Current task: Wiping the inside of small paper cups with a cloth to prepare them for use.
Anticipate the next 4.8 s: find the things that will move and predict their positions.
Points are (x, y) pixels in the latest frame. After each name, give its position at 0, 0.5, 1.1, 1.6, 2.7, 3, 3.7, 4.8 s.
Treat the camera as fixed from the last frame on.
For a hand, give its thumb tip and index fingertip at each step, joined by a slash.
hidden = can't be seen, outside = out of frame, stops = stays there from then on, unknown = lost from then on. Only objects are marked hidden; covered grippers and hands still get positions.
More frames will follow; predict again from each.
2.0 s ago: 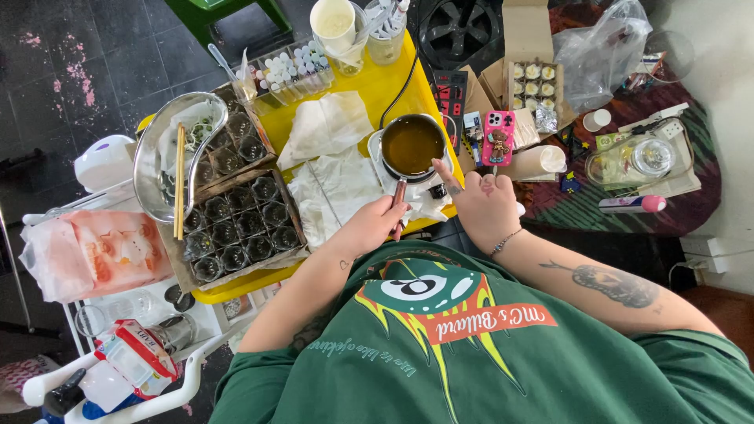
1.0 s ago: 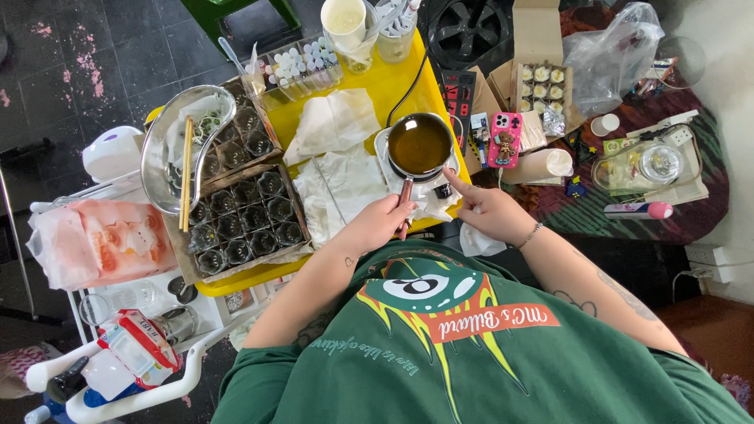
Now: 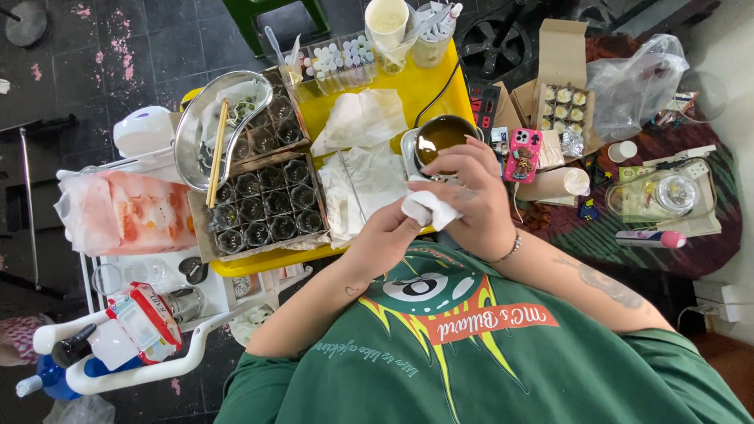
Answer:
white tissue cloth: (429, 210) (385, 223) (335, 215) (357, 219) (333, 239) (328, 254) (333, 236) (335, 249)
left hand: (421, 215)/(437, 207) (374, 213)/(386, 198) (348, 216)/(352, 192) (314, 233)/(369, 229) (340, 270)/(346, 230) (263, 229)/(342, 237) (340, 280)/(336, 225) (320, 246)/(319, 248)
right hand: (425, 206)/(413, 185) (376, 227)/(360, 211) (355, 257)/(321, 225) (382, 229)/(361, 205) (344, 238)/(331, 239) (347, 260)/(323, 240) (337, 229)/(342, 229) (356, 242)/(358, 232)

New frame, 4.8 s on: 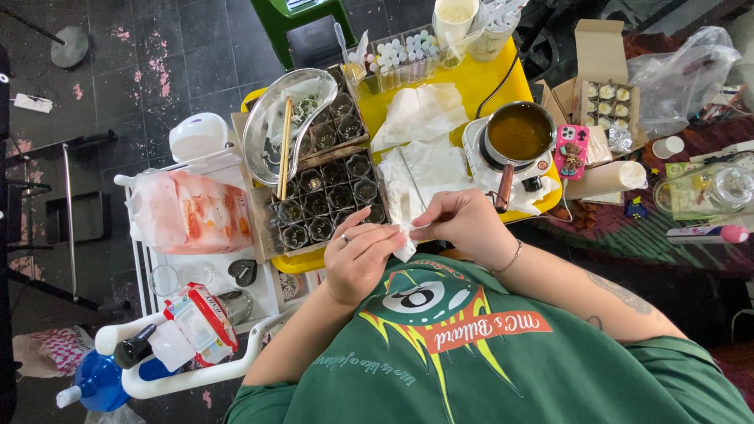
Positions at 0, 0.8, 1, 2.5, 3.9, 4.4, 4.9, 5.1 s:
white tissue cloth: (405, 241) (409, 230) (415, 225) (317, 203) (406, 108) (397, 105) (394, 104) (388, 103)
thin metal stirring rod: (412, 178) (412, 178) (412, 178) (417, 212) (442, 167) (418, 145) (432, 157) (436, 167)
left hand: (397, 237)/(399, 238) (387, 231)/(378, 228) (373, 211)/(372, 211) (295, 207)/(287, 189) (379, 95)/(382, 89) (385, 139)/(380, 108) (398, 132)/(413, 105) (395, 139)/(414, 119)
right hand: (420, 236)/(421, 226) (416, 226)/(400, 198) (438, 223)/(418, 204) (409, 198)/(420, 195) (439, 199)/(452, 198) (421, 186)/(433, 179) (432, 194)/(443, 192) (445, 209)/(451, 196)

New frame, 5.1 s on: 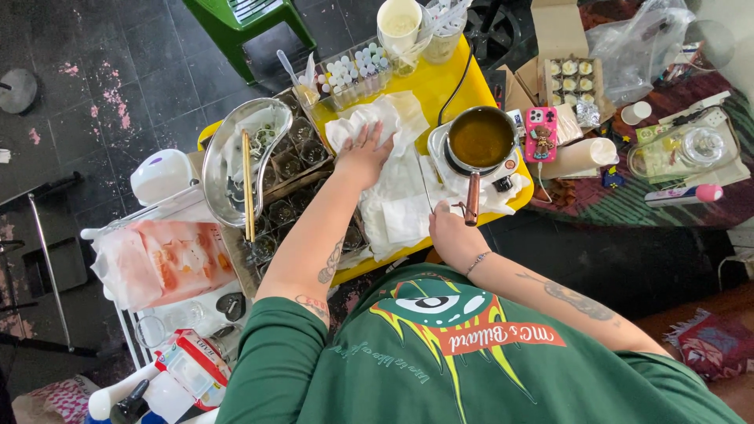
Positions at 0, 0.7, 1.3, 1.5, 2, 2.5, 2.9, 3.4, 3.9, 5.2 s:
thin metal stirring rod: (424, 185) (387, 202) (377, 208) (373, 204) (373, 204) (373, 204) (373, 204) (373, 204) hidden hidden
stack of white paper cups: (580, 157) (580, 157) (580, 157) (580, 157) (580, 157) (580, 151) (563, 162) (619, 130) (662, 60) (387, 246)
left hand: (378, 160)/(394, 136) (348, 162)/(344, 147) (359, 208)/(352, 191) (357, 205)/(351, 190) (428, 175)/(427, 160) (539, 161)/(533, 148) (538, 165)/(533, 155) (524, 151)/(518, 141) (509, 181)/(475, 125) (359, 302)/(356, 237)
right hand: (440, 225)/(443, 211) (397, 236)/(405, 239) (381, 232)/(394, 228) (392, 245)/(404, 241) (547, 221)/(548, 219) (581, 172)/(597, 139) (563, 168)/(572, 150) (634, 141)/(651, 112) (740, 79)/outside (497, 138)/(496, 141)

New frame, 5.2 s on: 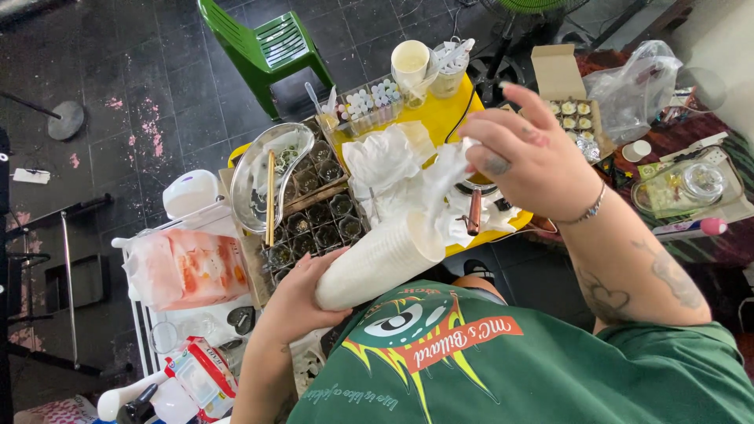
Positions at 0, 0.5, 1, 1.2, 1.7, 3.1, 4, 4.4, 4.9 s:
stack of white paper cups: (377, 261) (378, 243) (374, 235) (368, 229) (379, 238) (410, 241) (436, 239) (389, 242) (397, 240)
stack of white paper cups: hidden hidden hidden hidden hidden (410, 170) (554, 71) outside (459, 74)
clear plastic cup sleeve: (442, 183) (437, 111) (423, 143) (422, 160) (377, 151) (408, 251) (436, 258) (403, 261) (420, 257)
left hand: (347, 315)/(347, 251) (356, 312)/(346, 247) (375, 306)/(353, 244) (378, 302)/(353, 243) (396, 304)/(365, 250) (432, 276)/(372, 207) (451, 279)/(420, 201) (412, 273)/(366, 210) (423, 265)/(371, 210)
right hand: (479, 161)/(478, 163) (469, 165)/(436, 126) (382, 240)/(382, 185) (360, 286)/(359, 221) (375, 285)/(374, 207) (420, 279)/(391, 219) (483, 186)/(452, 110) (498, 90)/(489, 36) (451, 130)/(438, 88)

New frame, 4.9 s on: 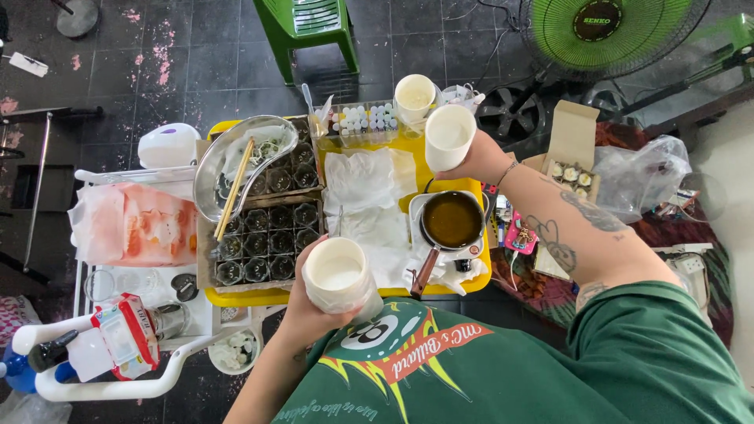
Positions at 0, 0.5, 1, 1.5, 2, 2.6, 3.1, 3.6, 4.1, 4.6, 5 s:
small saucepan with wooden handle: (452, 219) (452, 219) (452, 219) (452, 219) (459, 218) (461, 217) (460, 214) (459, 214) (433, 251) stops
stack of white paper cups: (339, 278) (346, 286) (350, 281) (341, 269) (339, 267) (344, 270) (347, 273) (347, 276) (378, 288) (361, 287) (369, 252)
clear plastic cup sleeve: (356, 302) (367, 307) (369, 301) (359, 292) (354, 293) (353, 297) (356, 301) (356, 302) (380, 318) (357, 314) (364, 282)
left hand: (356, 311)/(325, 239) (365, 316)/(328, 249) (369, 315)/(333, 245) (356, 300)/(326, 230) (349, 296)/(328, 226) (352, 300)/(334, 228) (354, 307)/(339, 233) (354, 310)/(338, 233) (384, 331)/(356, 242) (365, 351)/(379, 297) (359, 296)/(358, 241)
right hand: (439, 178)/(440, 131) (441, 177)/(434, 141) (455, 170)/(455, 128) (507, 255)/(507, 268) (439, 276)/(419, 273) (504, 275)/(480, 275) (528, 252)/(516, 253) (563, 244)/(537, 250) (408, 345)/(418, 233) (357, 335)/(365, 238) (360, 301)/(376, 207)

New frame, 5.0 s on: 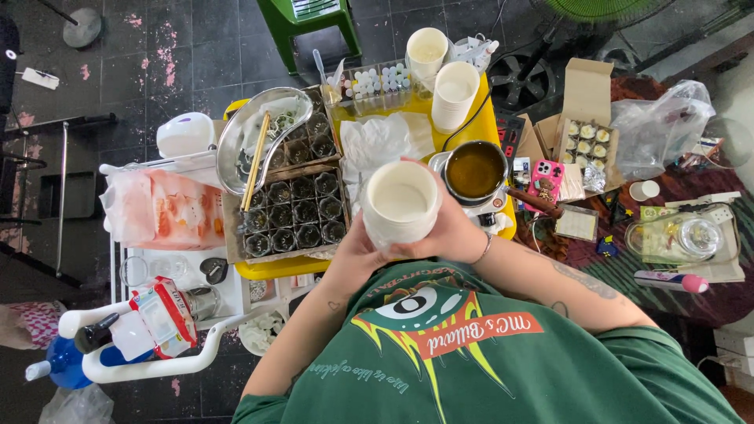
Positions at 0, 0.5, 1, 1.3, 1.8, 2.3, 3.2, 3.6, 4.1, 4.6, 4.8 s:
stack of white paper cups: (401, 206) (410, 205) (363, 198) (360, 198) (347, 197) (361, 206) (368, 201) (362, 195) (334, 200) (322, 174) (358, 131)
clear plastic cup sleeve: (398, 236) (400, 221) (402, 206) (398, 211) (395, 203) (409, 180) (417, 169) (433, 172) (417, 204) (480, 177) (540, 179)
left hand: (395, 249)/(387, 200) (386, 227)/(389, 210) (398, 234)/(350, 164) (377, 224)/(358, 172) (361, 231)/(329, 164) (379, 235)/(336, 177) (377, 244)/(344, 171) (345, 230)/(340, 167) (334, 230)/(334, 163) (346, 185)/(330, 147) (392, 149)/(376, 126)
right hand: (397, 252)/(404, 160) (388, 244)/(392, 193) (391, 248)/(395, 177) (404, 258)/(402, 174) (411, 208)/(395, 192) (414, 148)/(375, 151) (437, 148)/(426, 132) (460, 136)/(445, 120) (431, 204)/(418, 184) (479, 174)/(491, 153) (540, 171)/(561, 152)

